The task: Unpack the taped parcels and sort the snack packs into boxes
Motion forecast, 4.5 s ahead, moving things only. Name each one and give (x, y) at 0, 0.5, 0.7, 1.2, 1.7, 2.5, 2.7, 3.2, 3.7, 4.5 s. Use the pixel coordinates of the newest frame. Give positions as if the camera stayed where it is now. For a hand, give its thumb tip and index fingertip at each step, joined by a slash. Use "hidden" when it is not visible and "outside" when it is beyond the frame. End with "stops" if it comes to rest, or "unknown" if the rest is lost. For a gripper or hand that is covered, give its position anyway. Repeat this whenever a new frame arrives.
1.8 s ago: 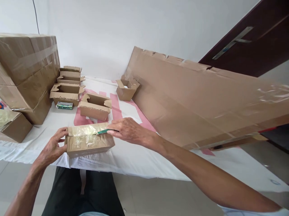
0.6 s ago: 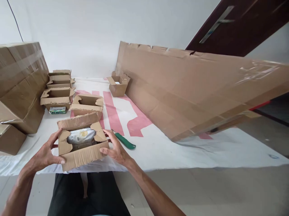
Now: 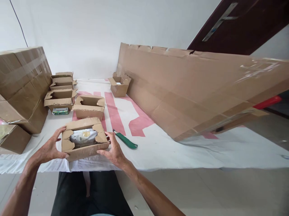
small cardboard box with notched flaps: (84, 140) (85, 143) (83, 143) (84, 143) (82, 144) (83, 145) (83, 145) (84, 146) (84, 146) (82, 143)
left hand: (70, 154)/(68, 127) (71, 156)/(66, 127) (71, 156)/(65, 127) (72, 156)/(63, 127) (72, 157)/(64, 126) (76, 150)/(67, 127) (76, 151)/(68, 128) (76, 145)/(71, 129) (56, 143)/(58, 128) (74, 155)/(66, 127)
right hand: (98, 150)/(103, 134) (97, 144)/(103, 128) (98, 136)/(99, 126) (113, 132)/(105, 127) (101, 132)/(97, 136) (95, 136)/(94, 134) (95, 136)/(94, 134) (95, 137)/(92, 133) (94, 137)/(93, 135) (94, 138)/(93, 137)

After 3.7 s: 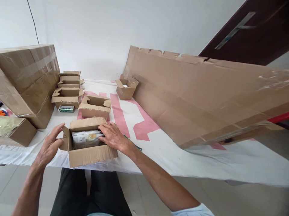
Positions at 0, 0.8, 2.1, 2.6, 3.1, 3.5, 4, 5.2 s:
small cardboard box with notched flaps: (91, 143) (90, 140) (93, 150) (101, 151) stops
white Super Meal snack packs: (87, 138) (87, 139) (92, 125) (90, 123) (98, 120) (99, 122) (93, 134) (88, 109)
left hand: (63, 138)/(65, 124) (79, 151)/(73, 124) (77, 140)/(71, 122) (84, 128)/(81, 123) (83, 135)/(96, 128) (82, 143)/(97, 132) (82, 122)/(79, 116) (82, 115)/(78, 111)
right hand: (100, 136)/(98, 133) (99, 137)/(99, 136) (103, 115)/(104, 118) (101, 110)/(101, 114) (109, 111)/(93, 116) (104, 116)/(98, 120) (100, 116)/(94, 124) (93, 109)/(94, 107)

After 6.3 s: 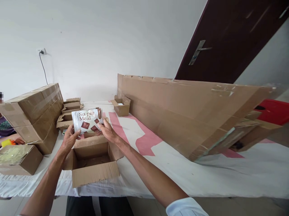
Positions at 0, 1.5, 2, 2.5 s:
white Super Meal snack packs: (88, 121) (56, 131) (90, 156) (93, 162)
left hand: (83, 130)/(79, 126) (56, 140)/(51, 136) (81, 160)/(82, 153) (82, 165)/(86, 159)

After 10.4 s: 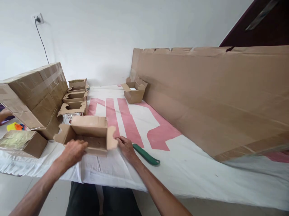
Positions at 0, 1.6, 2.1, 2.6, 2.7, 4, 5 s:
small cardboard box with notched flaps: (88, 136) (59, 131) stops
small parcel with yellowish tape: (23, 143) (21, 148) (23, 148) (29, 154) (37, 159) (90, 162) (92, 162)
left hand: (83, 152)/(85, 152) (38, 142)/(33, 136) (17, 144)/(14, 144) (21, 145)/(14, 145) (28, 148)/(21, 148) (72, 161)/(71, 157) (74, 154)/(71, 158)

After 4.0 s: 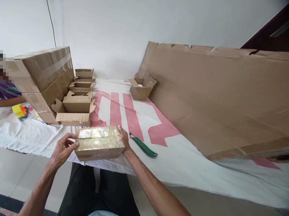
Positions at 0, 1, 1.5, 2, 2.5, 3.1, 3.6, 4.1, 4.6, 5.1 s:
green utility knife: (143, 146) (143, 146) (143, 146) (143, 146) (143, 146) (143, 146) (141, 137) (135, 139) (115, 139) (87, 136)
small parcel with yellowish tape: (99, 143) (102, 143) (101, 143) (101, 144) (100, 143) (96, 140) (93, 139) (94, 139) (93, 143) (89, 145)
left hand: (79, 142)/(77, 139) (81, 136)/(77, 140) (78, 139)/(76, 138) (79, 141)/(78, 141) (82, 139)/(79, 140) (80, 144)/(81, 135) (78, 140)/(79, 131) (78, 140)/(80, 132) (80, 145)/(81, 137) (80, 146)/(82, 137)

